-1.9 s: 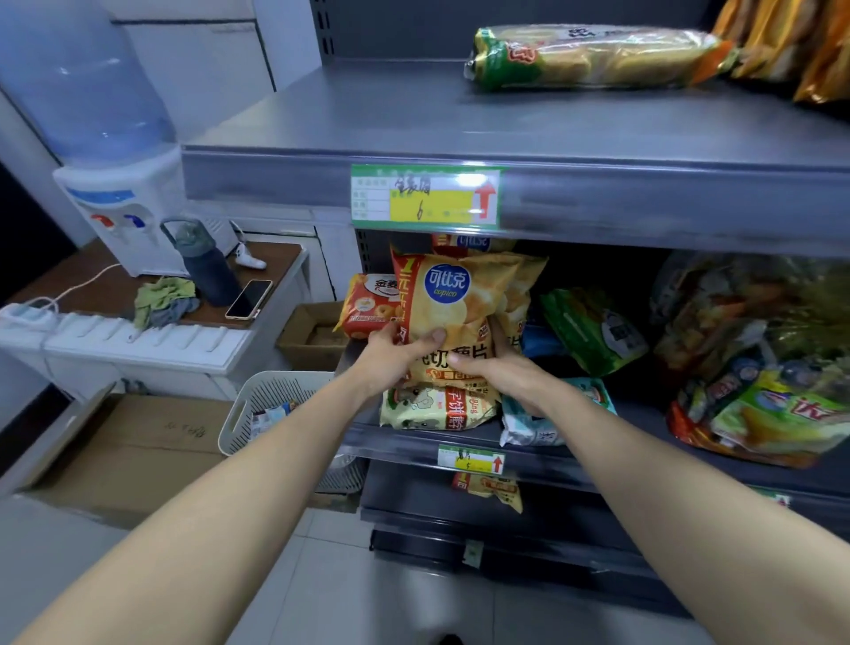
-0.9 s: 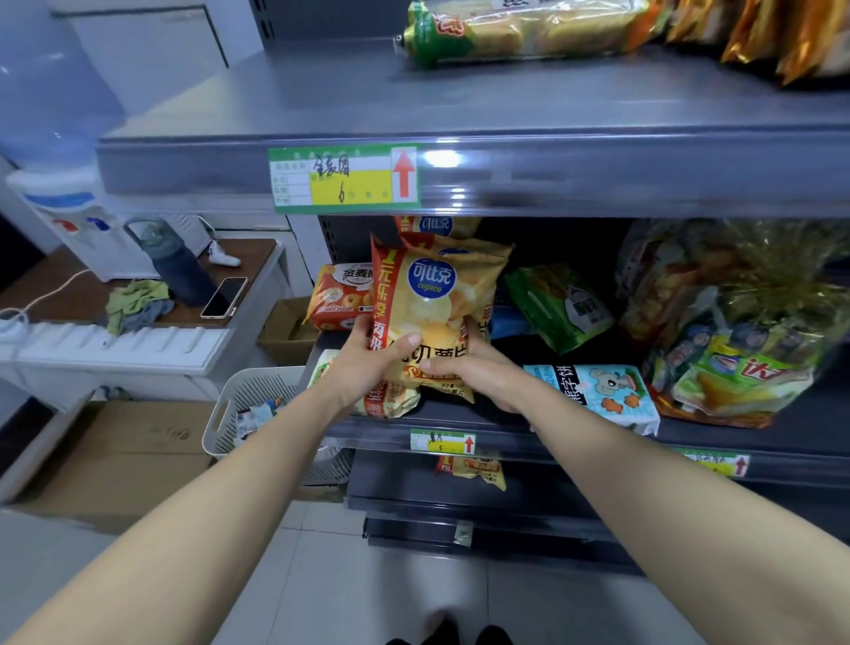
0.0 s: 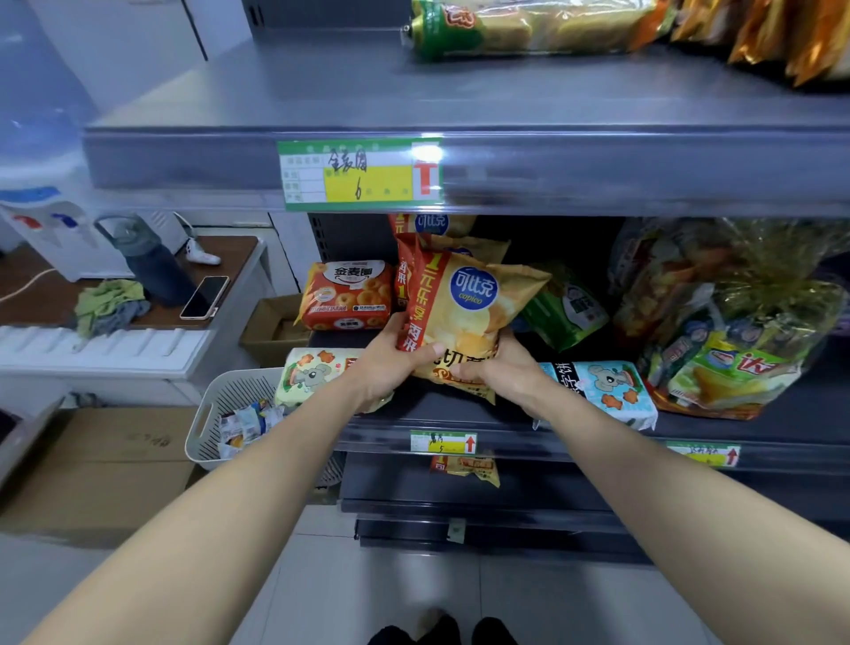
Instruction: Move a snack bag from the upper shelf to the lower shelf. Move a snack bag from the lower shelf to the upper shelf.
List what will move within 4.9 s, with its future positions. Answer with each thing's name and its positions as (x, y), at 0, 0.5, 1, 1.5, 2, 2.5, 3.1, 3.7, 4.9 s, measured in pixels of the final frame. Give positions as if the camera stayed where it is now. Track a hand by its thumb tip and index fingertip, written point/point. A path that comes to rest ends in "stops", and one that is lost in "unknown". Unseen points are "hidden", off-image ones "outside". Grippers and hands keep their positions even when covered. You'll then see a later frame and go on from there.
yellow potato chip bag: (464, 319) (457, 340) (453, 340) (459, 351) stops
light blue bear biscuit pack: (598, 392) (598, 392) (598, 392) (598, 392) (586, 398) (572, 389) (568, 381) (765, 415) hidden
left hand: (446, 342)/(423, 313) (442, 373)/(431, 353) (438, 370)/(423, 354) (465, 381)/(435, 355) (611, 442)/(615, 442) (589, 414)/(589, 419) (575, 405)/(569, 405) (796, 442)/(804, 462) unknown
right hand: (450, 369)/(472, 331) (461, 391)/(478, 348) (471, 392)/(493, 346) (535, 402)/(549, 358) (633, 416)/(639, 380) (591, 387)/(601, 350) (604, 390)/(605, 377) outside unknown

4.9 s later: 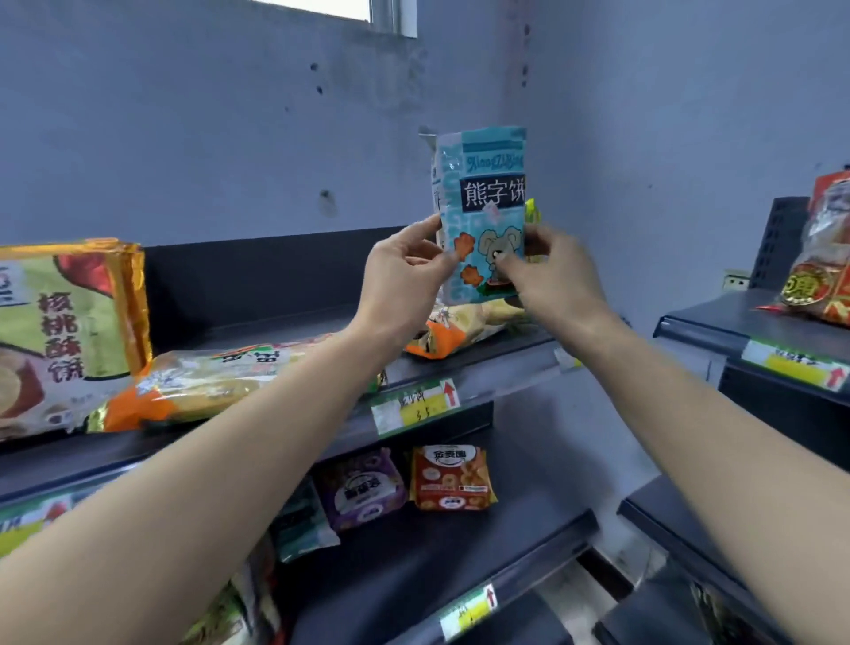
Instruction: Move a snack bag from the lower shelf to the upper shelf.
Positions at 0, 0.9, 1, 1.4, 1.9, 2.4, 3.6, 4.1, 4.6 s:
light blue bear biscuit pack: (481, 215) (356, 239) (346, 254) (341, 271) (339, 270) (339, 267) (355, 280) stops
left hand: (463, 246)/(455, 215) (343, 262)/(336, 230) (339, 279)/(330, 247) (337, 294)/(327, 261) (336, 295)/(329, 267) (305, 258)/(316, 248) (394, 403)/(419, 386) (358, 570)/(363, 554) (322, 563)/(311, 543)
right hand: (498, 247)/(494, 234) (378, 256)/(376, 252) (368, 270)/(364, 266) (359, 288)/(351, 280) (363, 298)/(347, 280) (361, 277)/(354, 265) (431, 401)/(412, 405) (409, 551)/(390, 539) (337, 556)/(330, 539)

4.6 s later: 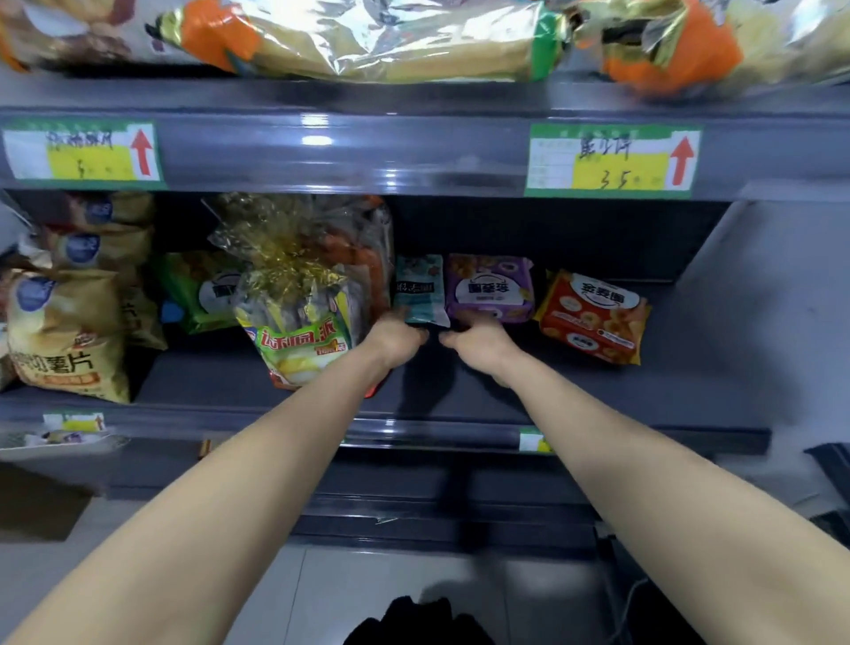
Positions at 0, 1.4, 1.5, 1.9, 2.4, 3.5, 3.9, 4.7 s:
light blue bear biscuit pack: (421, 289) (423, 294) (425, 304) (425, 303) (454, 339) (499, 370) (530, 404) outside
left hand: (425, 333)/(421, 313) (429, 340)/(430, 309) (413, 333)/(415, 309) (420, 342)/(420, 322) (461, 377)/(456, 371) (489, 370)/(474, 375) (504, 410)/(493, 415) outside
right hand: (440, 334)/(439, 317) (462, 307)/(452, 310) (470, 311)/(461, 313) (439, 334)/(436, 322) (497, 335)/(492, 336) (520, 386)/(520, 381) (554, 418)/(557, 415) outside

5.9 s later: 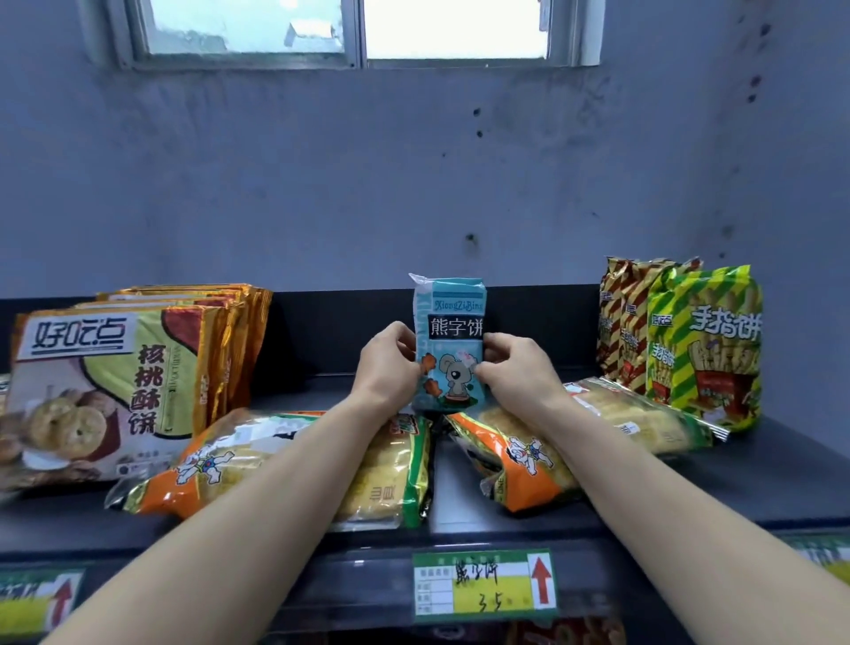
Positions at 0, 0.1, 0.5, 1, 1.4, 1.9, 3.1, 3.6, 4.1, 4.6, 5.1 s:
left hand: (425, 360)/(421, 351) (426, 363)/(419, 353) (424, 355)/(412, 343) (418, 354)/(421, 338) (164, 556)/(184, 533) outside outside outside outside outside outside
right hand: (477, 365)/(464, 347) (476, 363)/(463, 345) (478, 356)/(470, 339) (460, 354)/(455, 315) (221, 548)/(207, 481) outside outside outside outside outside outside

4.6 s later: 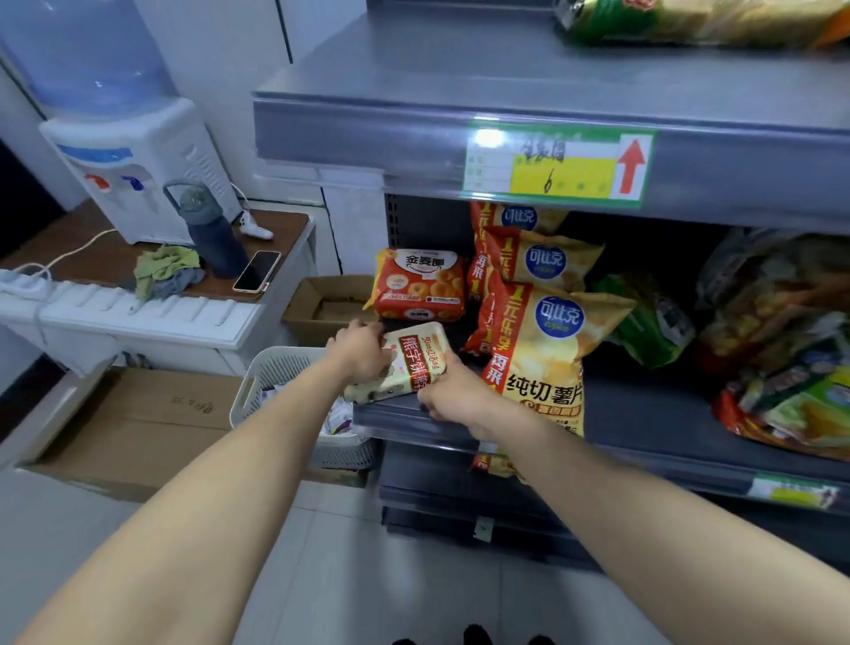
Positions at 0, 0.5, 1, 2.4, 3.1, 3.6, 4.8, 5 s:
pale green bear biscuit pack: (397, 362) (386, 350) (505, 416) outside outside outside outside outside
left hand: (391, 348)/(380, 324) (374, 340)/(361, 350) (508, 427)/(495, 443) unknown
right hand: (419, 387)/(437, 355) (396, 376)/(403, 341) (536, 464)/(545, 367) unknown

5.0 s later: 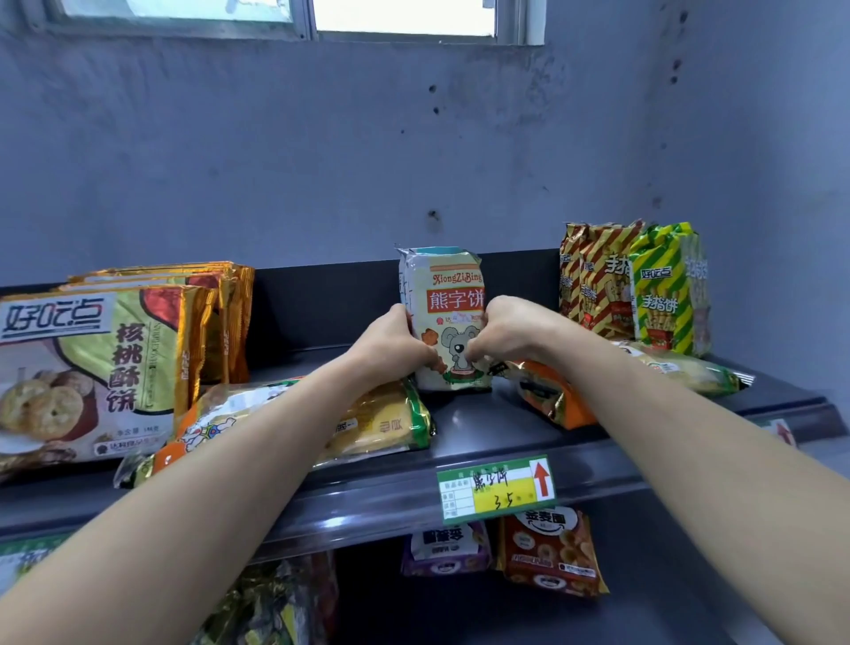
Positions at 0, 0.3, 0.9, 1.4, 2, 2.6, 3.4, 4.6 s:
pale green bear biscuit pack: (448, 321) (447, 320) (449, 303) (449, 303) (449, 303) hidden hidden hidden
darker blue biscuit pack: outside outside outside outside outside outside (84, 626) outside
left hand: (445, 363)/(427, 323) (443, 355)/(423, 328) (417, 359)/(405, 353) (190, 522)/(181, 537) outside outside outside outside
right hand: (466, 358)/(469, 348) (453, 337)/(473, 330) (411, 365)/(411, 367) (192, 544)/(188, 559) outside outside outside/(120, 630) outside

